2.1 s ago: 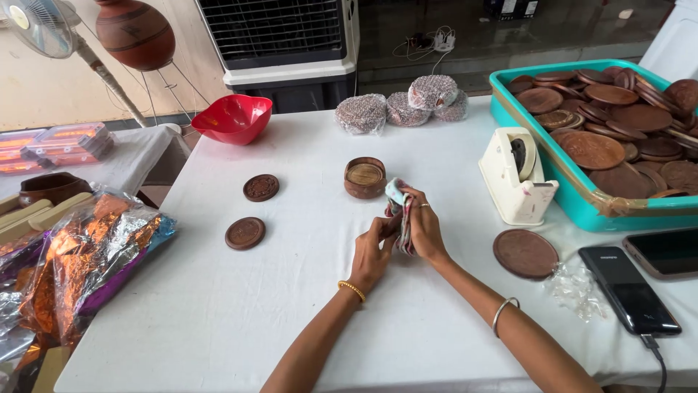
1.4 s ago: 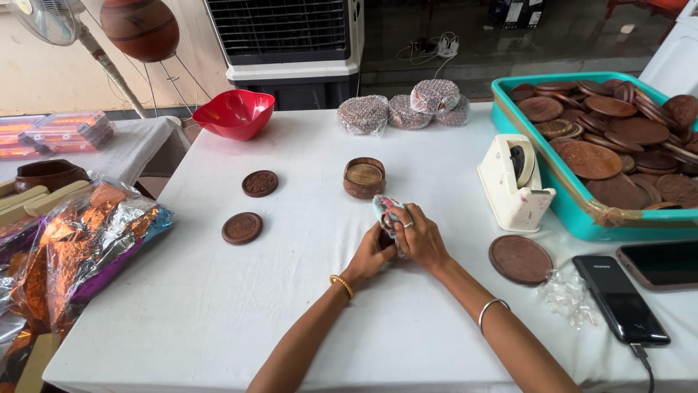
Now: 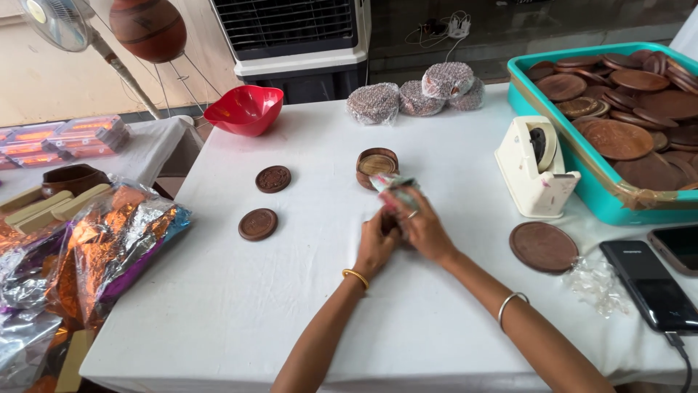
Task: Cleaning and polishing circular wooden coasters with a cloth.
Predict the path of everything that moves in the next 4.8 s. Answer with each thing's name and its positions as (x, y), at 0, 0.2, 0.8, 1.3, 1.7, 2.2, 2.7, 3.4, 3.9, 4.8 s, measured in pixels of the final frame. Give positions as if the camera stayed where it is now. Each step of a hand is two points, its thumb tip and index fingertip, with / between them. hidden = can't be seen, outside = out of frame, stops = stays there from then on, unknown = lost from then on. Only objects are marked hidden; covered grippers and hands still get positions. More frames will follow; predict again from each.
round dark wooden coaster: (389, 222) (392, 226) (383, 215) (392, 232) (404, 239) (409, 242) (393, 238) (378, 231) (391, 238) (388, 218)
light blue and pink patterned cloth: (395, 194) (399, 203) (409, 213) (406, 200) (411, 228) (418, 224) (401, 226) (381, 213) (388, 211) (407, 210)
left hand: (395, 229)/(396, 214) (397, 231)/(399, 217) (385, 209)/(381, 203) (367, 207)/(396, 207) (394, 217)/(408, 235) (406, 221)/(421, 223) (382, 208)/(396, 213) (350, 202)/(376, 198) (389, 219)/(393, 213) (397, 221)/(387, 211)
right hand: (400, 215)/(386, 192) (404, 218)/(397, 195) (409, 208)/(412, 189) (383, 239)/(374, 217) (402, 217)/(403, 212) (409, 212)/(424, 198) (398, 224)/(396, 198) (397, 237)/(370, 221) (385, 225)/(383, 203) (410, 208)/(412, 196)

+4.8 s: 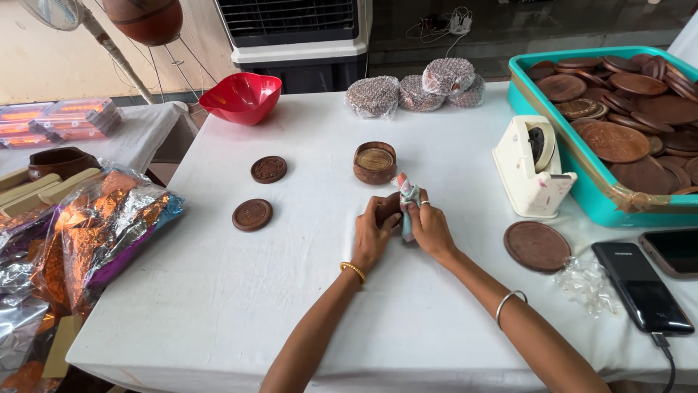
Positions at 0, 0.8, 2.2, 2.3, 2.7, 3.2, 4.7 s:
round dark wooden coaster: (388, 211) (387, 223) (397, 207) (396, 214) (390, 220) (393, 214) (383, 227)
light blue and pink patterned cloth: (408, 203) (394, 201) (408, 205) (409, 201) (396, 202) (405, 203) (391, 210)
left hand: (398, 214)/(388, 204) (385, 226)/(387, 217) (401, 215)/(399, 198) (402, 217)/(400, 198) (392, 219)/(395, 207) (398, 215)/(396, 200) (359, 202)/(383, 200)
right hand: (411, 202)/(413, 190) (404, 214)/(385, 199) (417, 210)/(417, 186) (419, 205)/(411, 180) (414, 217)/(399, 192) (417, 211)/(415, 183) (384, 238)/(376, 217)

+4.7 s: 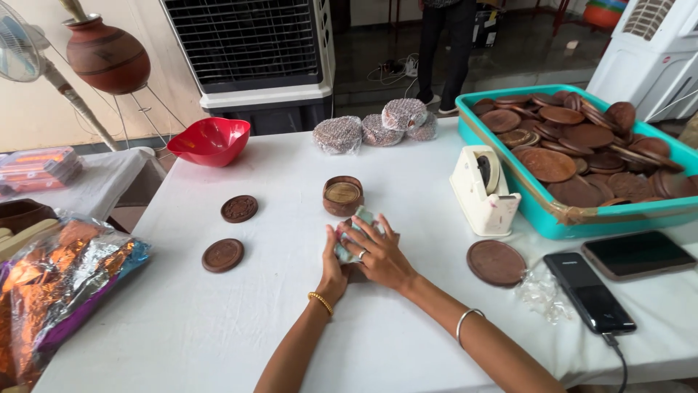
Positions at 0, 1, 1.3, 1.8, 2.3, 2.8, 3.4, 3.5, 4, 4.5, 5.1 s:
round dark wooden coaster: (351, 251) (361, 258) (354, 240) (352, 237) (356, 247) (371, 260) (368, 243) (364, 239) (365, 243) (365, 238) (354, 237)
light blue and pink patterned cloth: (357, 235) (366, 238) (372, 232) (362, 237) (371, 233) (378, 244) (382, 229) (378, 225) (374, 233) (377, 220) (366, 228)
left hand: (326, 229)/(349, 225) (341, 231)/(362, 228) (330, 230)/(359, 220) (321, 229)/(354, 217) (328, 230)/(362, 224) (397, 277)/(384, 258) (374, 238)/(370, 235) (366, 231)/(365, 224) (377, 249)/(364, 230) (374, 250)/(362, 229) (361, 248)/(348, 232)
right hand: (352, 262)/(342, 242) (366, 244)/(347, 238) (356, 253)/(347, 225) (355, 259)/(338, 237) (355, 260)/(352, 221) (364, 247)/(370, 227) (377, 216)/(380, 209) (375, 216)/(381, 201) (366, 227)/(369, 211) (381, 207)/(382, 197) (360, 220)/(364, 209)

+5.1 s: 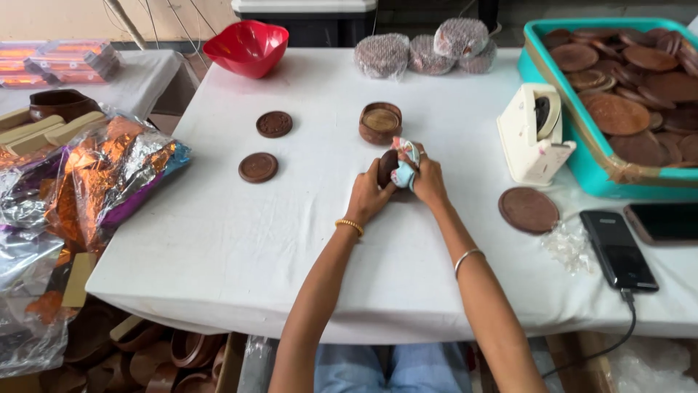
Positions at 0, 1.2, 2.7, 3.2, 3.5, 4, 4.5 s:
round dark wooden coaster: (390, 170) (394, 168) (395, 171) (391, 170) (391, 172) (387, 174) (402, 152)
light blue and pink patterned cloth: (405, 163) (408, 150) (408, 163) (405, 162) (404, 163) (400, 164) (428, 148)
right hand: (400, 154)/(406, 142) (413, 141)/(413, 148) (406, 154)/(415, 152) (402, 155)/(411, 152) (401, 156)/(412, 152) (397, 158)/(407, 152) (435, 137)/(443, 128)

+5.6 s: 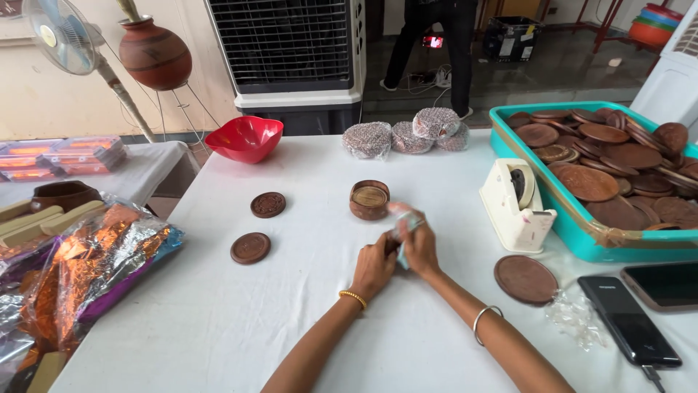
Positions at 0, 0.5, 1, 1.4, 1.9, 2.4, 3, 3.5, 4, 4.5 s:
light blue and pink patterned cloth: (407, 229) (409, 237) (410, 233) (398, 235) (410, 240) (422, 231) (398, 240) stops
right hand: (402, 218)/(397, 209) (412, 231)/(406, 221) (430, 221)/(412, 231) (402, 235)/(404, 211) (427, 219)/(399, 223) (425, 219)/(430, 207) (415, 227)/(400, 234) (408, 228)/(389, 224) (411, 226)/(393, 227) (403, 234)/(393, 223)

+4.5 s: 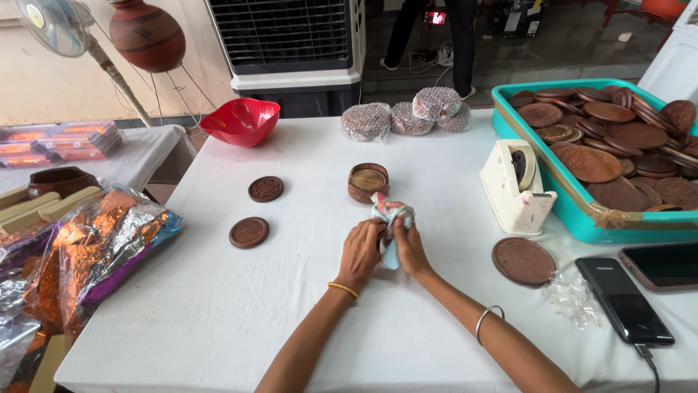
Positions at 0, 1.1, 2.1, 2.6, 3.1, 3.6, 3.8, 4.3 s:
round dark wooden coaster: (383, 236) (368, 243) (372, 246) (394, 254) (372, 244) (394, 249) (398, 245) (365, 250)
light blue and pink patterned cloth: (392, 225) (362, 231) (371, 228) (393, 224) (366, 230) (391, 223) (409, 219) (363, 237)
left hand: (377, 238)/(382, 227) (350, 226)/(370, 222) (342, 223)/(367, 215) (392, 236)/(401, 243) (337, 223)/(360, 216) (385, 230)/(399, 241) (397, 240)/(400, 229) (348, 225)/(389, 215)
right hand: (396, 219)/(387, 208) (363, 245)/(352, 227) (368, 253)/(354, 229) (385, 226)/(393, 221) (369, 252)/(351, 236) (384, 227)/(393, 213) (405, 208)/(408, 217) (356, 250)/(347, 234)

